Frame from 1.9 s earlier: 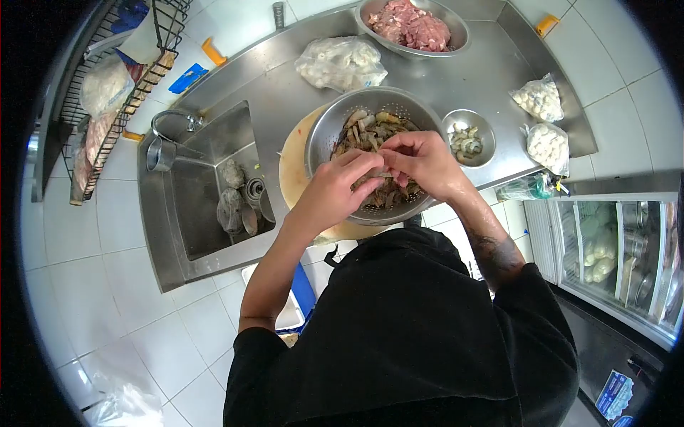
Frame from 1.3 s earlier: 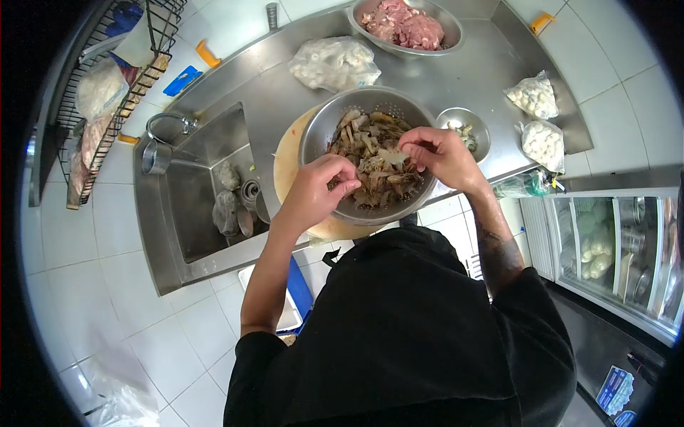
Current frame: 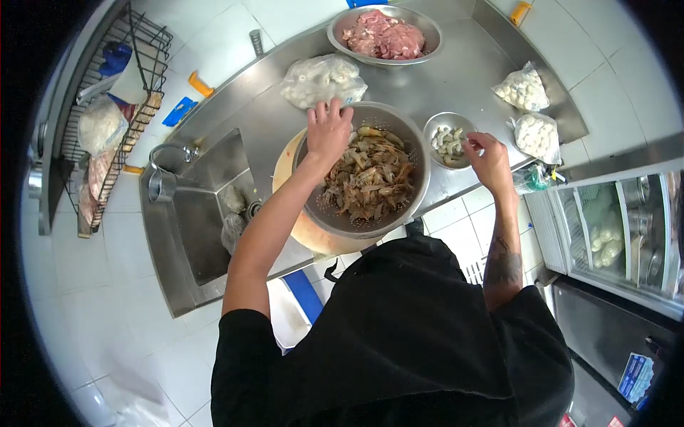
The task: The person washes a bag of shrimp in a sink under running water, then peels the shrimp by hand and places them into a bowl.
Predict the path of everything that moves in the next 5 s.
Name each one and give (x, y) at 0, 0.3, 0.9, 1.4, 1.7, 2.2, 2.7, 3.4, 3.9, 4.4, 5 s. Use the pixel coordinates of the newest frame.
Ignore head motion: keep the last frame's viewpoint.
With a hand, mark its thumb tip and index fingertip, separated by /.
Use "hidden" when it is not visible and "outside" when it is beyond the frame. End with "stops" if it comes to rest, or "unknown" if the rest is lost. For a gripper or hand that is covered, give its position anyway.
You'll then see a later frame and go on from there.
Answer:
raw shrimp: hidden (328, 117) (352, 155) (355, 176) (369, 174) (357, 182) (340, 187) (363, 191) (377, 174) (375, 199) hidden
left hand: (343, 127)/(345, 114) (328, 122)/(324, 110) (348, 164)/(343, 160) (346, 162)/(354, 166) (364, 180)/(365, 172) (344, 184)/(346, 177) (332, 192)/(334, 186) (362, 204)/(355, 197) (361, 193)/(356, 179) (367, 184)/(364, 184) (338, 151)/(332, 152)
right hand: (467, 146)/(470, 135) (440, 145)/(440, 137) (355, 172)/(362, 172) (372, 185)/(367, 170) (380, 175)/(381, 168) (373, 181)/(376, 180) (385, 192)/(389, 189) (362, 180)/(360, 185) (390, 168)/(387, 167) (395, 192)/(383, 188) (460, 136)/(461, 125)

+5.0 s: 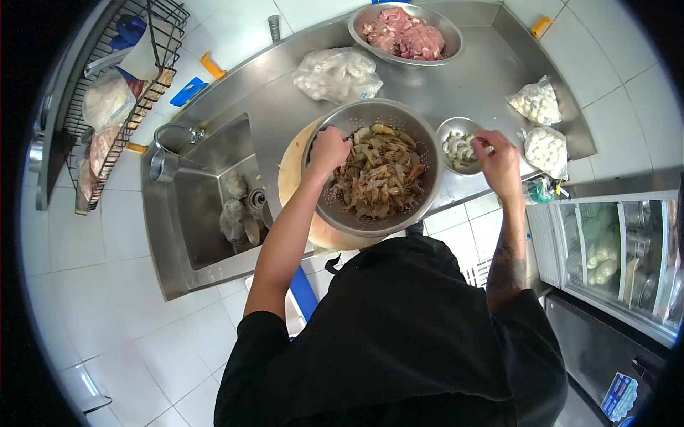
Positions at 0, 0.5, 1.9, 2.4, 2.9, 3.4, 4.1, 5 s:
raw shrimp: hidden (356, 153) (355, 181) (364, 195) (362, 193) (372, 188) (375, 185) (384, 167)
left hand: (350, 145)/(344, 146) (345, 151)/(341, 145) (357, 190)/(353, 179) (344, 193)/(348, 186) (365, 200)/(358, 191) (371, 205)/(361, 199) (362, 206)/(356, 199) (376, 166)/(377, 171)
right hand: (476, 144)/(477, 133) (364, 176)/(367, 155) (375, 190)/(375, 181) (383, 199)/(384, 195) (368, 183)/(367, 187) (376, 173)/(373, 177) (389, 167)/(386, 172) (396, 157)/(388, 150)

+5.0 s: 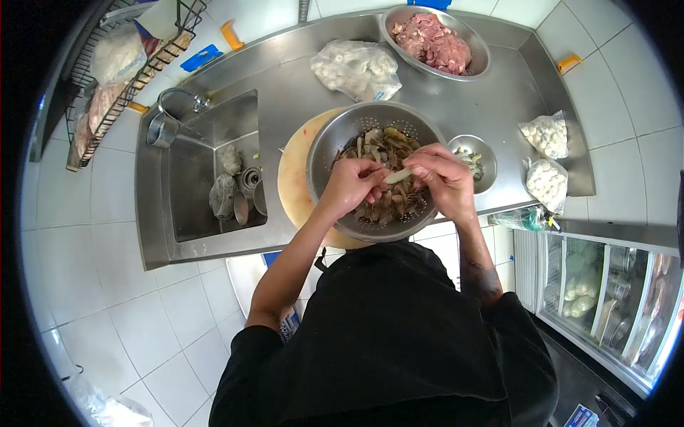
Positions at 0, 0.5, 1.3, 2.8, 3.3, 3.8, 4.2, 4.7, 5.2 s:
left hand: (387, 172)/(386, 177) (346, 179)/(349, 161) (284, 97)/(287, 92) (295, 198)/(304, 185) unknown
right hand: (413, 170)/(406, 162) (497, 166)/(504, 148) (365, 333)/(376, 331) (349, 364)/(364, 360) unknown

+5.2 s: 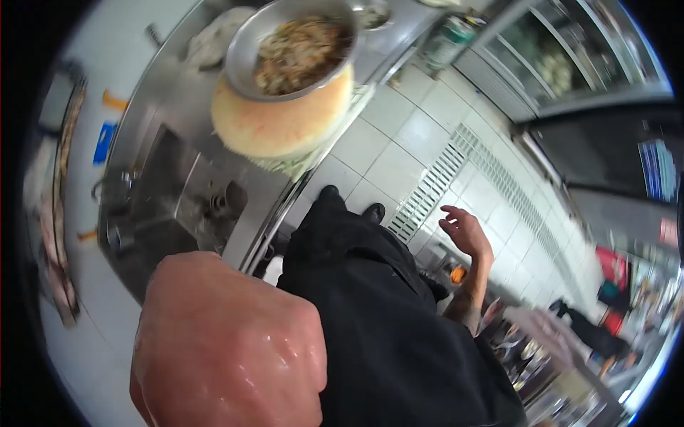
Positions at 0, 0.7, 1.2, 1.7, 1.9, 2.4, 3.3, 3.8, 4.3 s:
raw shrimp: hidden hidden hidden hidden hidden hidden (252, 10) (261, 12) (271, 33)
left hand: outside (151, 160)/(148, 140) (230, 81)/(235, 80) (279, 41)/(284, 47) (267, 59)/(266, 63) (286, 25)/(270, 43) (253, 12)/(259, 19) (265, 15)/(256, 14) (276, 36)/(269, 33)
right hand: (442, 222)/(444, 209) (277, 32)/(277, 31) (261, 45)/(261, 39) (296, 30)/(290, 23) (285, 16)/(275, 13) outside (265, 13)/(254, 20) (271, 14)/(269, 17) (289, 23)/(281, 24)

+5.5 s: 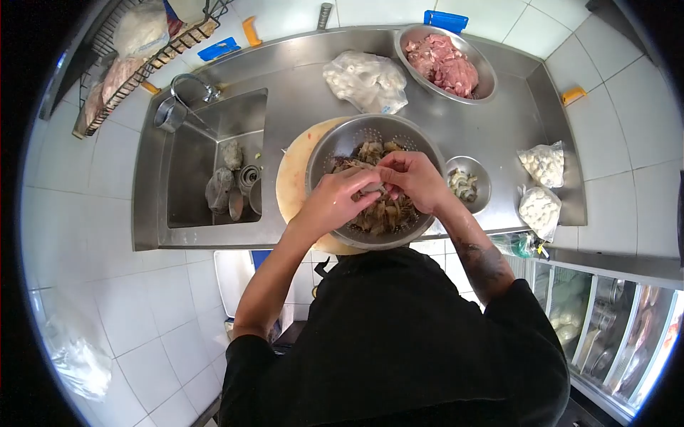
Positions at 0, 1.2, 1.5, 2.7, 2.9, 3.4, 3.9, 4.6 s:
raw shrimp: (374, 187) (394, 181) (388, 201) hidden hidden hidden hidden hidden
raw shrimp: hidden hidden hidden hidden hidden (368, 163) (366, 171) (356, 178)
left hand: (378, 197)/(376, 180) (377, 193)/(374, 176) (385, 201)/(384, 196) (366, 169)/(365, 162) (363, 173)/(359, 166) (363, 183)/(362, 176) (366, 193)/(358, 184) (354, 192)/(351, 185)
right hand: (378, 171)/(376, 174) (405, 179)/(405, 175) (395, 202)/(393, 192) (408, 183)/(407, 178) (396, 183)/(396, 179) (374, 174)/(368, 179) (369, 190)/(369, 175) (365, 193)/(364, 173)

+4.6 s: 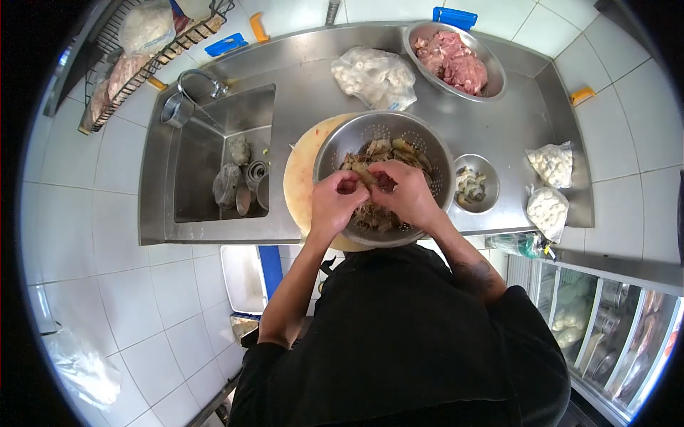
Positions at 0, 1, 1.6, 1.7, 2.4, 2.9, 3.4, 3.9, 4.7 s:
raw shrimp: (364, 175) (373, 169) (372, 179) (380, 176) (377, 188) (408, 188) hidden hidden hidden
left hand: (362, 189)/(359, 182) (370, 181)/(367, 168) (365, 175)/(370, 172) (372, 177)/(375, 171) (370, 190)/(370, 184) (409, 195)/(408, 182) (412, 194)/(409, 183) (399, 184)/(400, 184) (385, 179)/(380, 175)
right hand: (374, 190)/(373, 170) (381, 186)/(379, 174) (389, 187)/(382, 170) (397, 190)/(392, 178) (419, 172)/(418, 171) (406, 179)/(403, 178) (414, 177)/(409, 177) (419, 198)/(413, 189) (398, 182)/(395, 174)

